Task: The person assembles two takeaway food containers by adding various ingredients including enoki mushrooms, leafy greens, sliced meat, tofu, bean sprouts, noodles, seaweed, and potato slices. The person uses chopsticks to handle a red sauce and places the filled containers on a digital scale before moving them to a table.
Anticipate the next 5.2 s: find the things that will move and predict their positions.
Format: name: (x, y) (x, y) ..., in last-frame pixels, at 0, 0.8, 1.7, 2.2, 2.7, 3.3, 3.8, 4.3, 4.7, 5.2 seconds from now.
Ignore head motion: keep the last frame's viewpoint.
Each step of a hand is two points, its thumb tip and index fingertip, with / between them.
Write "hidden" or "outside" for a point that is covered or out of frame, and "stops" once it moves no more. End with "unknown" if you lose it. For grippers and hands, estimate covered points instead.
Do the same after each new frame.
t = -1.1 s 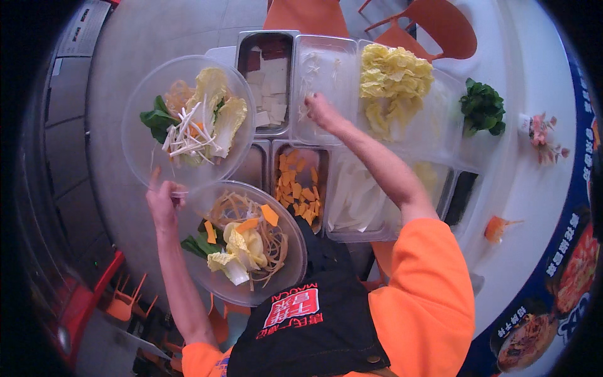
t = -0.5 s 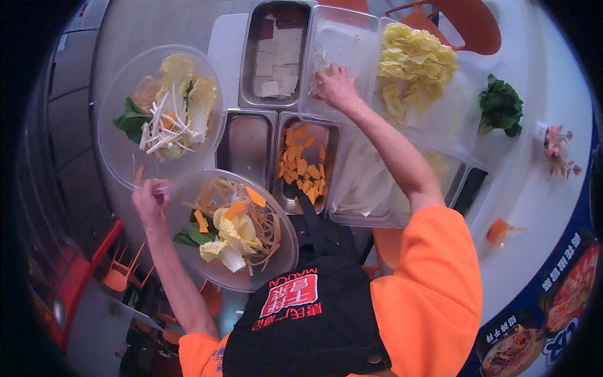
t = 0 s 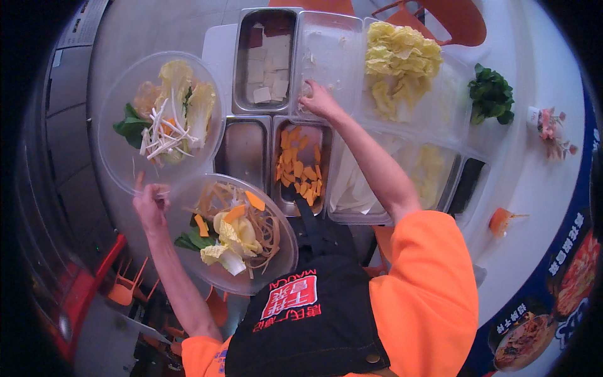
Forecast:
clear bowl of vegetables with thick white mushrooms: (162, 123) (164, 119) (214, 89) (223, 94) (223, 99) (259, 201) (305, 282) (302, 297) (298, 280) (301, 276)
clear bowl of noodles, cabbage and pumpkin: (233, 234) (235, 226) (252, 214) (253, 206) (252, 213) (303, 223) (301, 282) hidden hidden hidden
bunch of thin enoki mushrooms: (307, 91) (325, 87) (252, 230) (259, 183) (256, 197) (321, 227) hidden hidden hidden hidden
left hand: (154, 185)/(144, 170) (154, 177)/(144, 164) (176, 147)/(175, 130) (189, 137)/(189, 139) (192, 137)/(194, 146) (201, 199)/(210, 169) (295, 282)/(307, 274) (289, 273)/(292, 263) (279, 257)/(281, 247) (303, 264)/(304, 256)
right hand: (301, 102)/(303, 89) (337, 88)/(336, 80) (261, 270)/(264, 268) (292, 268)/(285, 261) (294, 249)/(302, 220) (290, 246)/(307, 236) (274, 292)/(281, 289) (282, 299)/(284, 296) (276, 282)/(278, 277) (283, 278)/(284, 273)

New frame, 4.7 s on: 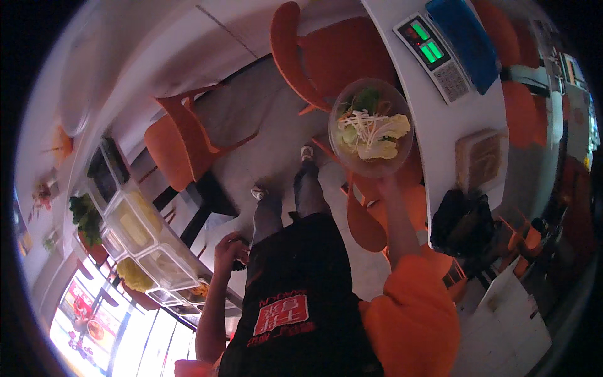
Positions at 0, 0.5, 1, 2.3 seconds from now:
clear bowl of vegetables with thick white mushrooms: (371, 127) (367, 121) (365, 94) (328, 64)
empty clear plastic bowl: (85, 94) (85, 94) (85, 94) (108, 50)
left hand: (239, 244)/(238, 234) (248, 200)/(247, 193) (290, 80)/(280, 79) (89, 100)/(90, 113)
right hand: (382, 165)/(379, 159) (377, 151)/(373, 146) (377, 118)/(375, 113) (341, 129)/(341, 124)

